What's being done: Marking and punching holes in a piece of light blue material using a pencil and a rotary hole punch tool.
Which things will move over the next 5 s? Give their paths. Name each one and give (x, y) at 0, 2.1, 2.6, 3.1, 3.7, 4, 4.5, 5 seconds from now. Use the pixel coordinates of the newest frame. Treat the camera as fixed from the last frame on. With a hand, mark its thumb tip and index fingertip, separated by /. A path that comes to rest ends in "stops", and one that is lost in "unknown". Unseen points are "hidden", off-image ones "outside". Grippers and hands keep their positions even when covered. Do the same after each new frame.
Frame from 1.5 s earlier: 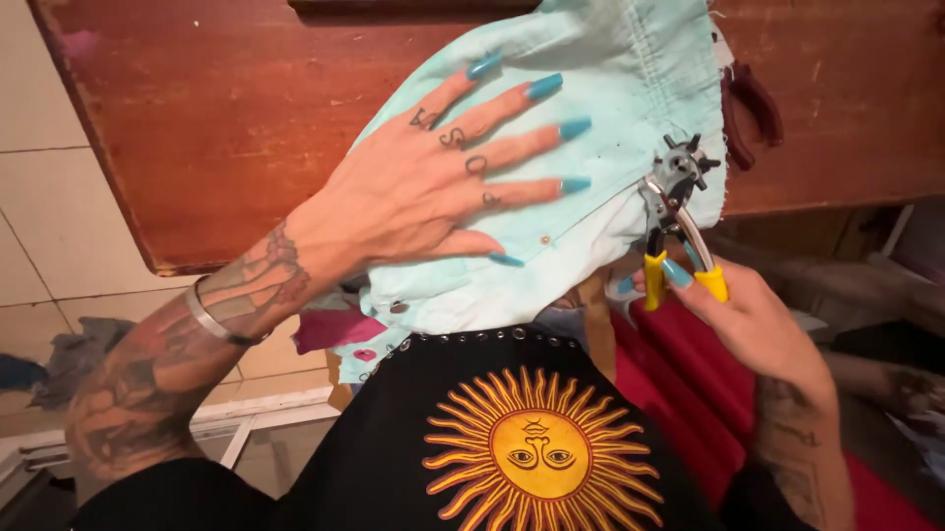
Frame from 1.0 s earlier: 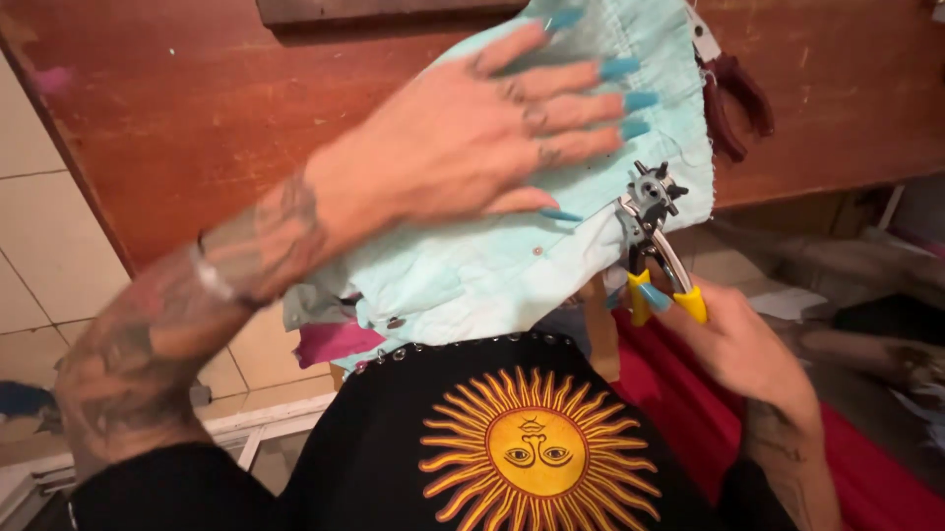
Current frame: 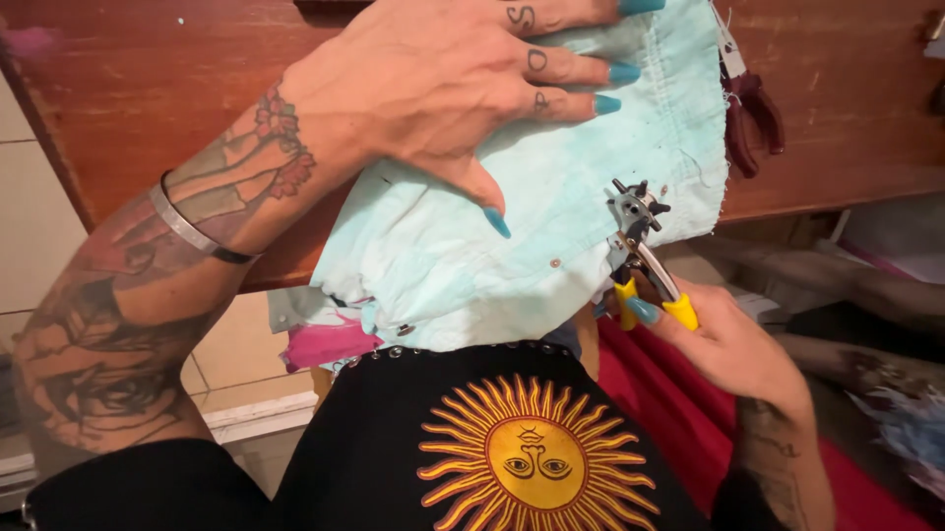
light blue denim garment: (543, 192) (564, 157) (564, 157) (532, 169) (558, 180) (539, 178) (536, 170) (541, 169)
yellow-handled rotary hole punch: (639, 254) (860, 62) stops
tan and orange pen: hidden hidden hidden (822, 161) (851, 196) (701, 223) (668, 215) (664, 210)
left hand: (499, 230)/(590, 103) (463, 301)/(466, 239) (464, 316)/(465, 260) (595, 265)/(647, 197) (576, 241)/(649, 136) (533, 235)/(630, 122) (520, 230)/(614, 111) (522, 228)/(616, 109)

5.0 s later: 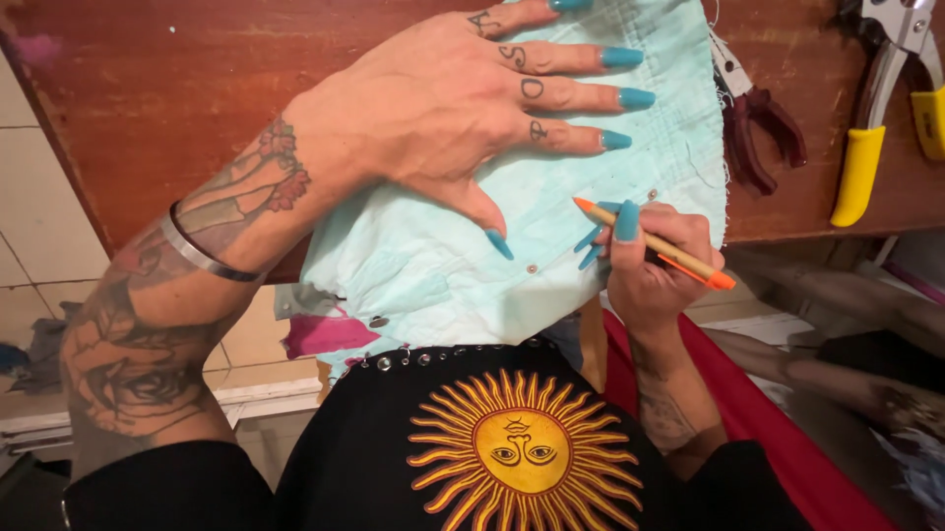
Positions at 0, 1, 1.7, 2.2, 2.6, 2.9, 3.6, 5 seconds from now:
light blue denim garment: (532, 195) (525, 201) (525, 199) (526, 201) (527, 203) (524, 199) (520, 198) (513, 198)
tan and orange pen: (654, 243) (639, 278) (629, 264) (629, 261) (636, 261) (699, 270) (599, 281) (584, 293)
left hand: (504, 254)/(603, 142) (497, 264)/(596, 150) (499, 260)/(596, 149) (502, 265)/(596, 153) (500, 267)/(594, 157) (495, 252)/(604, 150) (479, 265)/(592, 149) (472, 269)/(588, 146)
right hand: (632, 211)/(632, 224) (620, 245)/(611, 260) (607, 237)/(613, 242) (606, 234)/(613, 243) (607, 236)/(617, 238) (681, 257)/(702, 254) (586, 254)/(570, 283) (566, 274)/(564, 277)

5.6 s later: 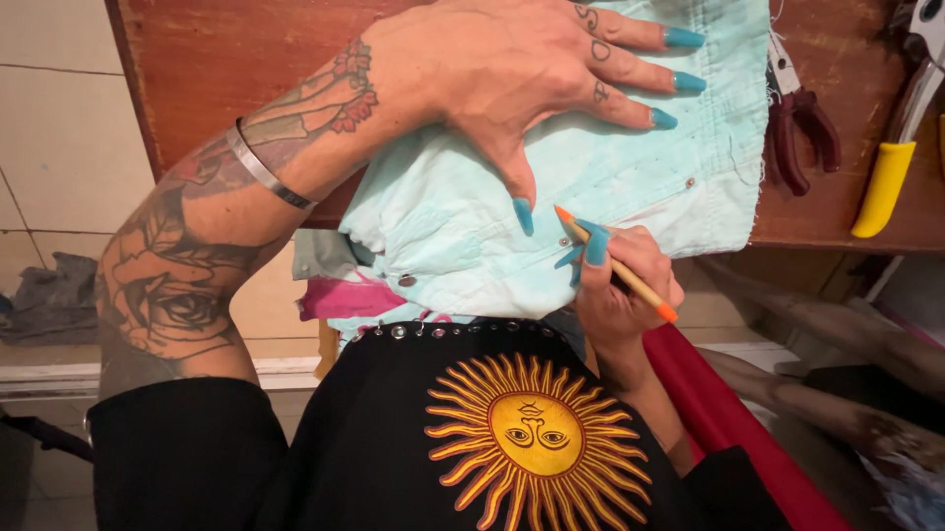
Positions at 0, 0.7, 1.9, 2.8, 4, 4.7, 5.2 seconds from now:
tan and orange pen: (616, 264) (628, 264) (626, 282) (671, 267) (639, 262) (616, 268) (619, 271)
left hand: (526, 222)/(647, 122) (522, 231)/(657, 126) (522, 209)/(652, 109) stops
right hand: (600, 243)/(603, 245) (616, 236)/(597, 249) (617, 260)/(622, 258) (662, 248)/(664, 248) (625, 241)/(626, 242) (601, 248)/(607, 252) (603, 251)/(606, 252)

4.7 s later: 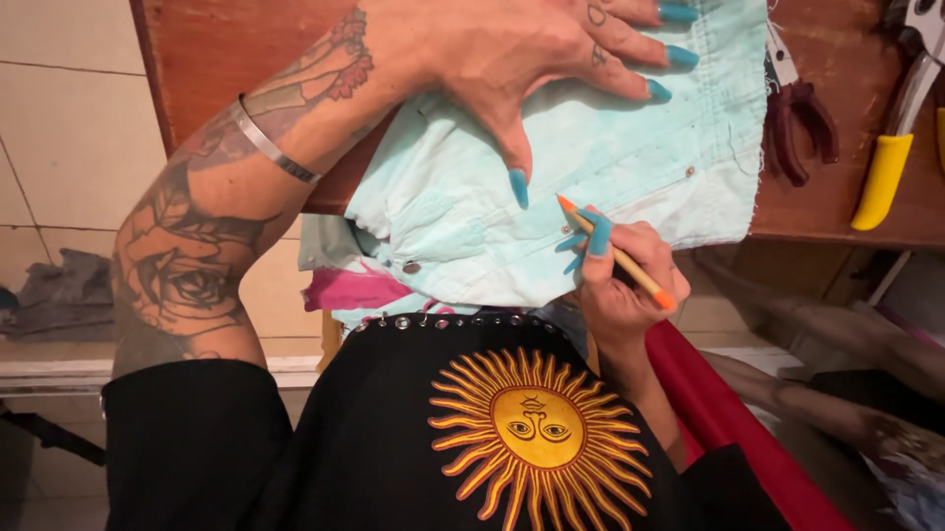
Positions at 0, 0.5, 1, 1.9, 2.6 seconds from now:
tan and orange pen: (616, 251) (618, 253) (604, 264) (595, 263) (596, 263)
right hand: (601, 231)/(607, 235) (603, 232)/(606, 235) (589, 244)/(592, 246) (581, 245)/(584, 246) (582, 240)/(585, 245)

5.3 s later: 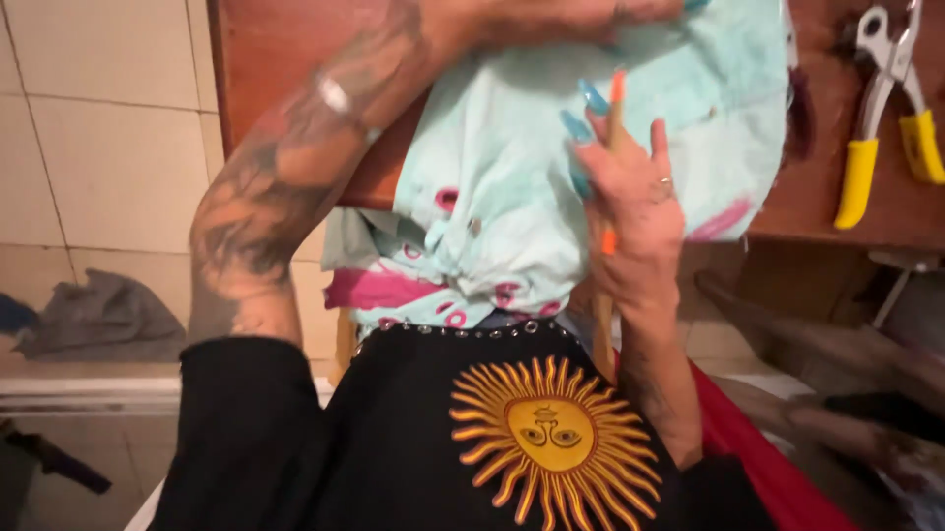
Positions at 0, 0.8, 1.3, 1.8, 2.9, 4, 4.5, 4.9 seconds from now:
light blue denim garment: (569, 155) (584, 133) (577, 123) (577, 121) (578, 124) (583, 124) (570, 109) (567, 108)
tan and orange pen: (613, 159) (701, 201) (596, 205) (591, 201) (589, 209) (588, 205) (588, 165) (581, 165)
left hand: (613, 12)/(651, 9) (512, 210)/(554, 101) (503, 209)/(554, 97) (500, 208)/(554, 96) (509, 211)/(555, 98) (509, 211)/(558, 98) (502, 209)/(546, 78) (497, 207)/(538, 81)
right hand: (595, 183)/(593, 142) (660, 184)/(654, 166) (574, 181)/(577, 189) (568, 182)/(573, 189) (560, 200)/(572, 194) (561, 193)/(561, 190) (561, 151)/(567, 153) (551, 152)/(557, 154)

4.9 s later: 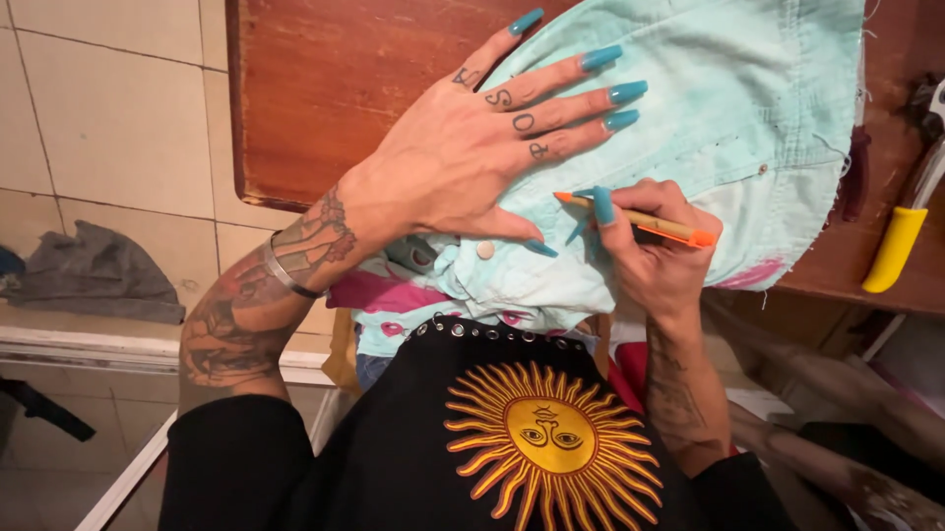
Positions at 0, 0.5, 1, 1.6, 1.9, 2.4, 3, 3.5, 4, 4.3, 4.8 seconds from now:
tan and orange pen: (635, 218) (630, 218) (660, 213) (651, 208) (666, 204) (677, 202) (673, 197) (715, 185) (702, 186) (700, 183) (730, 186)
right hand: (605, 200)/(610, 200) (606, 195)/(609, 196) (633, 190)/(639, 196) (621, 191)/(625, 193) (643, 184)/(646, 193) (652, 178)/(656, 192) (645, 180)/(649, 186) (692, 161)/(695, 173) (671, 164)/(676, 172) (669, 163)/(675, 171) (702, 154)/(702, 167)

